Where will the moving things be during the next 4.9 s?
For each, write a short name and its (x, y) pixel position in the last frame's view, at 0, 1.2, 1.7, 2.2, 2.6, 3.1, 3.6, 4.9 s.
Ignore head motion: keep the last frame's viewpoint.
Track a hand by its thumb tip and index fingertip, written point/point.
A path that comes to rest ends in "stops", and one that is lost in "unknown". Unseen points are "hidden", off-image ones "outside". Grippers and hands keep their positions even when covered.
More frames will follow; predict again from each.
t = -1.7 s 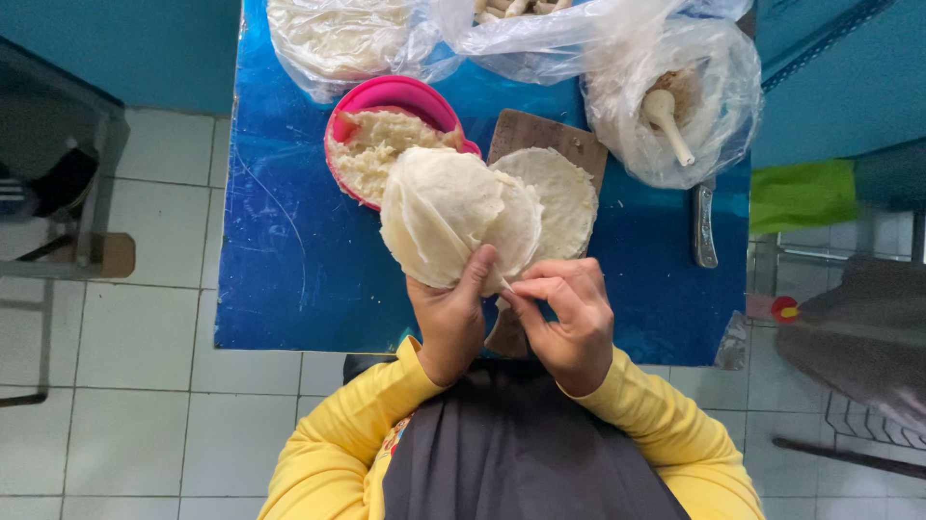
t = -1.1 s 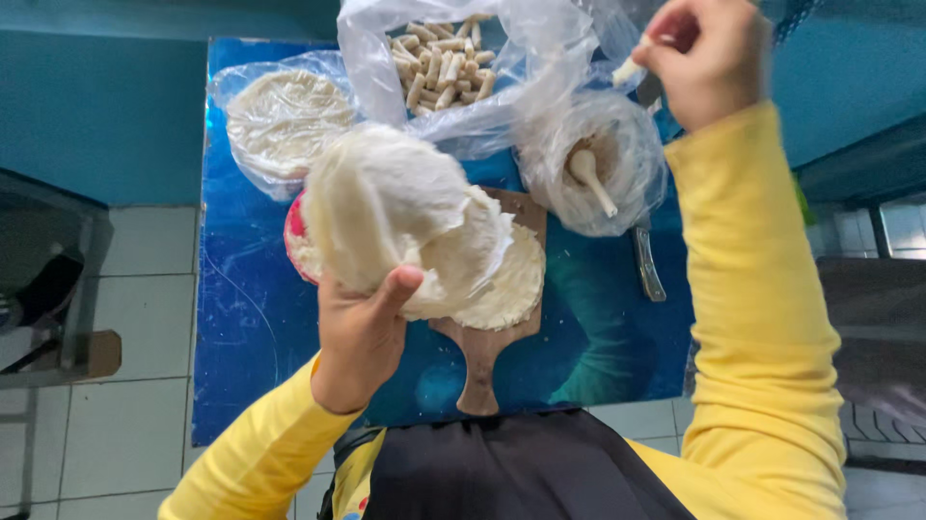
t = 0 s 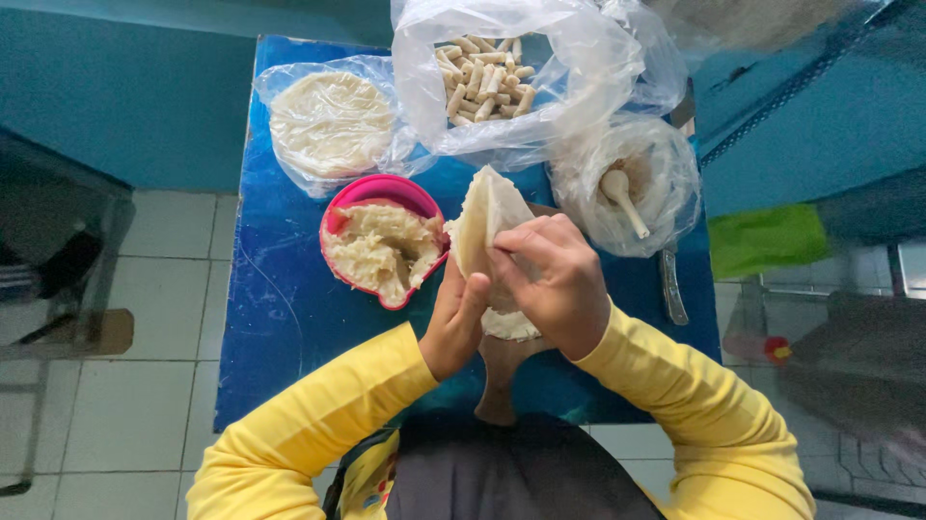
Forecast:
stack of thin round pastry wrappers: (485, 231) (378, 293) (285, 323) (327, 321) (348, 324) (361, 330) (359, 333) (457, 286)
thin round pastry wrapper: hidden (595, 230) (565, 239) (510, 277) (512, 280) (510, 279) (511, 279) (534, 256)
left hand: (473, 283)/(478, 235) (317, 322)/(353, 276) (228, 360)/(251, 296) (274, 347)/(303, 297) (294, 345)/(325, 298) (306, 349)/(339, 304) (305, 354)/(337, 307) (416, 305)/(435, 270)
right hand: (500, 261)/(504, 245) (639, 188)/(636, 184) (560, 187)/(561, 184) (548, 262)/(554, 252) (549, 282)/(562, 260) (519, 243)/(528, 236) (529, 237)/(534, 227) (564, 274)/(576, 267)

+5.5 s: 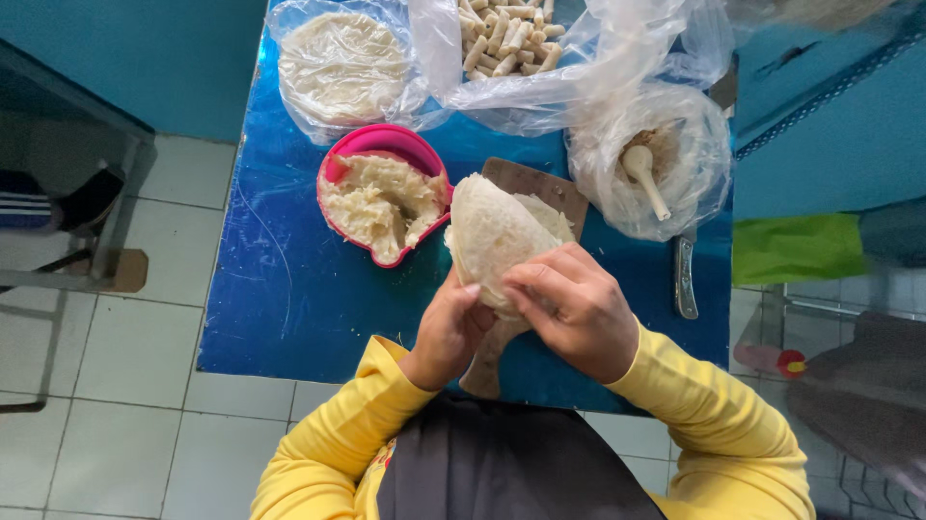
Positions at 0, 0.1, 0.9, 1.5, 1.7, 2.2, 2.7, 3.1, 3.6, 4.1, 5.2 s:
stack of thin round pastry wrappers: (496, 241) (495, 238) (497, 242) (492, 251) (486, 251) (491, 244) (492, 250) (495, 254) (491, 253) (508, 265) (506, 268)
left hand: (472, 288)/(492, 235) (478, 299)/(502, 248) (494, 304)/(510, 273) (477, 294)/(495, 263) (461, 288)/(480, 252) (507, 309)/(510, 304) (498, 296)/(510, 280) (478, 294)/(492, 261) (480, 295)/(484, 261) (504, 322)/(507, 302) (497, 327)/(473, 255)
right hand: (511, 295)/(512, 278) (504, 304)/(512, 280) (506, 298)/(508, 282) (522, 289)/(521, 280) (551, 231)/(542, 230) (511, 286)/(523, 257) (532, 278)/(522, 270) (562, 235)/(555, 229) (543, 281)/(534, 243) (556, 269)/(549, 262) (527, 310)/(521, 300)

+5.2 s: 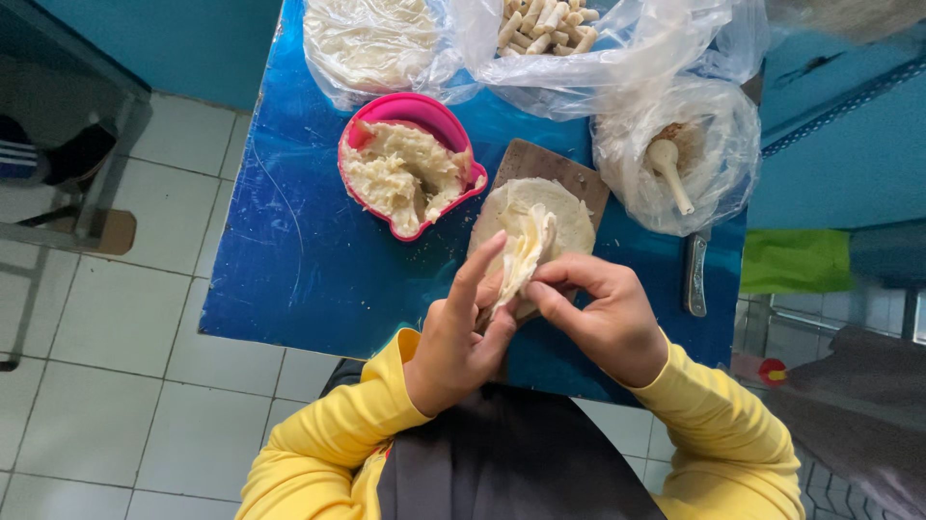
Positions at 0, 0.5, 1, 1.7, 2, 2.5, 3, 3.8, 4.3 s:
stack of thin round pastry wrappers: (521, 253) (519, 255) (516, 254) (504, 267) (489, 269) (493, 265) (471, 265) (484, 276) (477, 282)
left hand: (507, 311)/(490, 236) (506, 305)/(481, 228) (492, 297)/(443, 212) (505, 312)/(441, 216) (465, 276)/(409, 206) (503, 312)/(485, 241) (451, 263)/(464, 234) (468, 287)/(477, 248) (461, 277)/(460, 256)
right hand: (538, 297)/(532, 286) (520, 306)/(515, 296) (523, 296)/(524, 289) (507, 309)/(518, 283) (518, 298)/(531, 260) (495, 309)/(503, 292) (492, 267)/(497, 254) (519, 272)/(520, 269) (497, 272)/(499, 264)

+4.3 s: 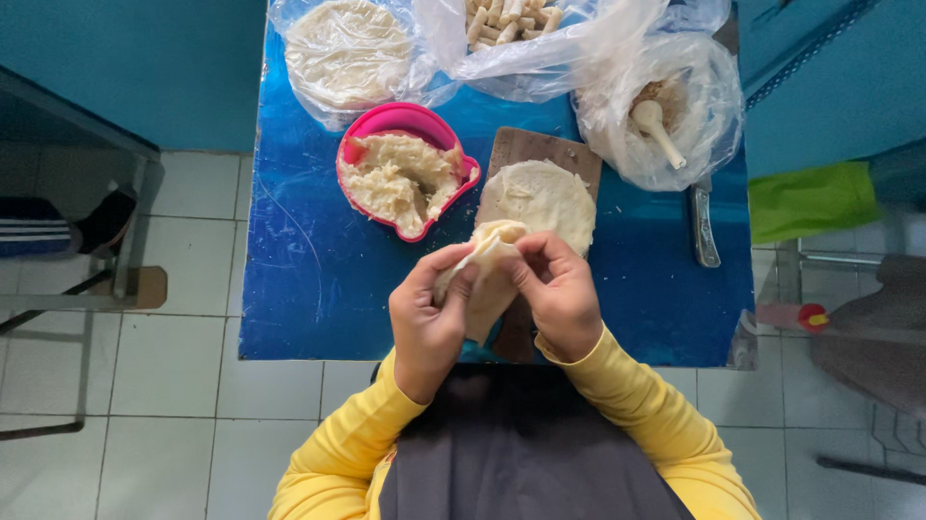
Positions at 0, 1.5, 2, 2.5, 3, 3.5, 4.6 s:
stack of thin round pastry wrappers: (489, 272) (475, 292) (466, 295) (478, 285) (492, 239) (504, 243) (446, 294)
left hand: (472, 269)/(468, 249) (470, 276)/(470, 268) (454, 271)/(463, 265) (472, 265)/(479, 258) (502, 252)/(491, 238) (499, 254)/(489, 238) (390, 245)/(442, 211)
right hand: (507, 259)/(508, 252) (489, 296)/(496, 272) (567, 223)/(552, 225) unknown

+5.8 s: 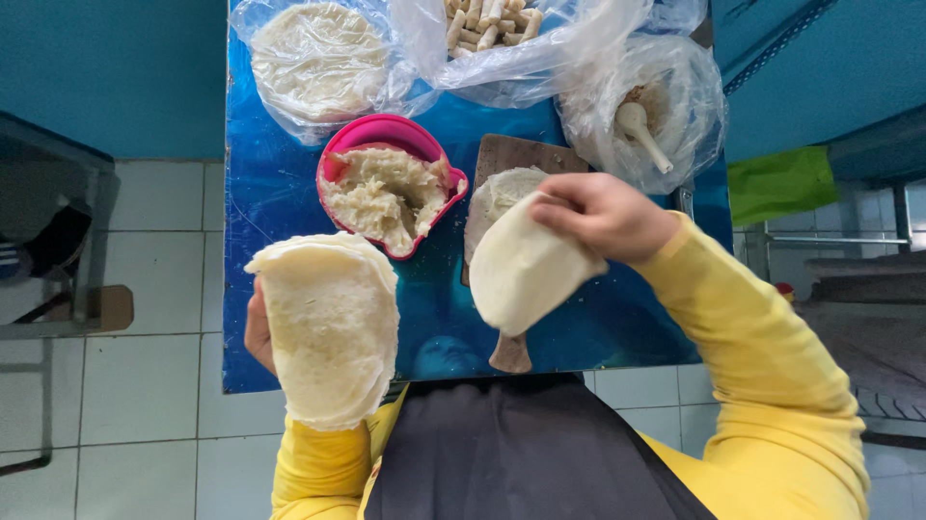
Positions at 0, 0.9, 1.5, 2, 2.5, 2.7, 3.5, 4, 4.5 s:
stack of thin round pastry wrappers: (327, 329) (445, 306) (498, 229) (504, 234) (500, 275) (491, 296) (446, 331) (347, 337) (356, 334)
thin round pastry wrapper: (530, 263) (522, 230) hidden hidden (519, 208) (519, 208) (519, 208) (519, 208) hidden
thin round pastry wrapper: hidden hidden hidden hidden (531, 264) (536, 264) (551, 266) (550, 250) (522, 231)
left hand: (256, 284)/(298, 247) (405, 246)/(458, 235) (433, 244)/(476, 211) (495, 282)/(484, 225) (483, 297)/(494, 242) (455, 312)/(475, 258) (395, 336)/(424, 288) (294, 351)/(312, 297) (306, 345)/(324, 297)
right hand: (542, 217)/(537, 219) (519, 219)/(520, 167) (534, 241)/(554, 192) (519, 265)/(520, 254) (532, 247)/(529, 247) (557, 222)/(551, 229) (575, 219)/(576, 225) (576, 221)/(563, 217) (520, 205)/(516, 195)

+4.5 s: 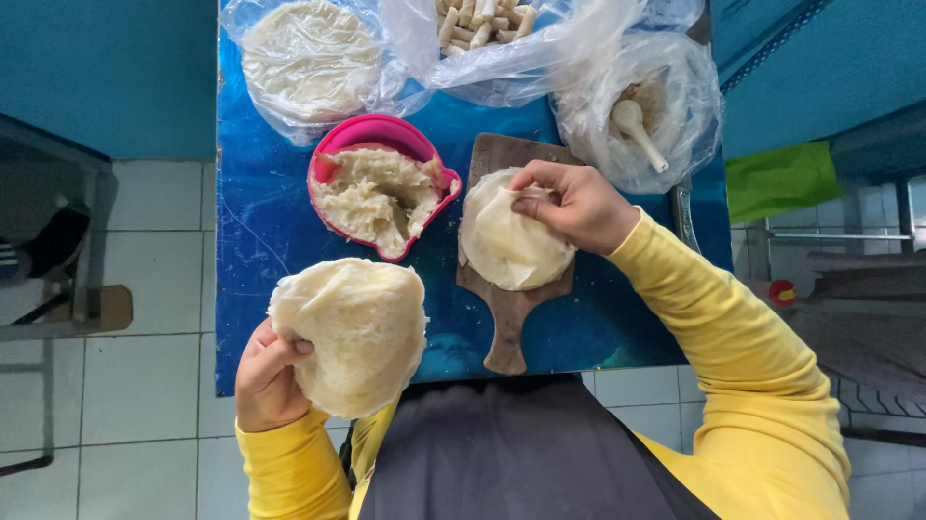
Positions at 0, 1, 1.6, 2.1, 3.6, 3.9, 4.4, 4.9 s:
stack of thin round pastry wrappers: (352, 335) (372, 335) (478, 313) (502, 266) (490, 275) (489, 272) (497, 278) (486, 300)
thin round pastry wrapper: (517, 231) (516, 230) (516, 211) stops
thin round pastry wrapper: hidden hidden hidden hidden hidden (501, 299) (512, 290) (531, 269)
left hand: (301, 346)/(319, 298) (325, 345)/(340, 295) (426, 320)/(457, 268) (414, 260)/(499, 236) (487, 327)/(505, 277) (491, 325)/(507, 279) (490, 322)/(505, 275) (451, 342)/(475, 277)
right hand: (516, 204)/(512, 194) (517, 184)/(520, 176) (513, 265)/(491, 216) (526, 252)/(553, 194) (509, 319)/(506, 312) (524, 288)/(516, 283) (526, 268)/(525, 269) (594, 202)/(566, 209)

